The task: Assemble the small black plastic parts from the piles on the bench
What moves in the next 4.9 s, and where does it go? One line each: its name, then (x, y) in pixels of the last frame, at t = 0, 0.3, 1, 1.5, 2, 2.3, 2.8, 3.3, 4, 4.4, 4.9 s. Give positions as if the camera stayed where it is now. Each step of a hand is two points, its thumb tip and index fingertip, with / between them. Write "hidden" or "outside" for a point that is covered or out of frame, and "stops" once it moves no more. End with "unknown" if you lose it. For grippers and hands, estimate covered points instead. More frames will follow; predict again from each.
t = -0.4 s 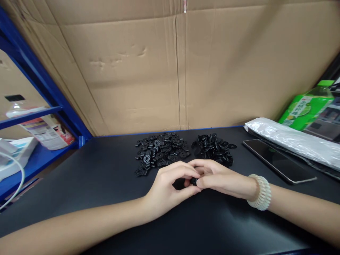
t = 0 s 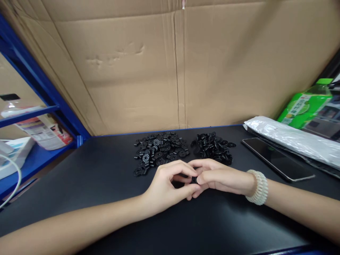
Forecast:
small black plastic part: (194, 180) (195, 183) (196, 182) (197, 179) (204, 160) hidden hidden hidden hidden hidden hidden
small black plastic part: (183, 152) (183, 152) (183, 152) (183, 152) (183, 152) (183, 152) (183, 152) (188, 169) (185, 168) (193, 178) (194, 178)
left hand: (200, 189)/(199, 180) (201, 191)/(198, 184) (199, 190)/(198, 182) (192, 179)/(190, 174) (183, 169)/(182, 173) (184, 176)/(187, 176) (191, 191)/(200, 188) (199, 211)/(212, 219) (190, 172)/(191, 162) (194, 181)/(199, 175) (197, 184)/(202, 177)
right hand: (197, 186)/(186, 176) (200, 188)/(187, 178) (201, 186)/(193, 186) (202, 184)/(189, 178) (210, 170)/(192, 146) (220, 138)/(211, 120) (206, 156)/(192, 148) (197, 171)/(184, 165) (189, 174)/(192, 164) (197, 182)/(187, 170) (198, 185)/(184, 175)

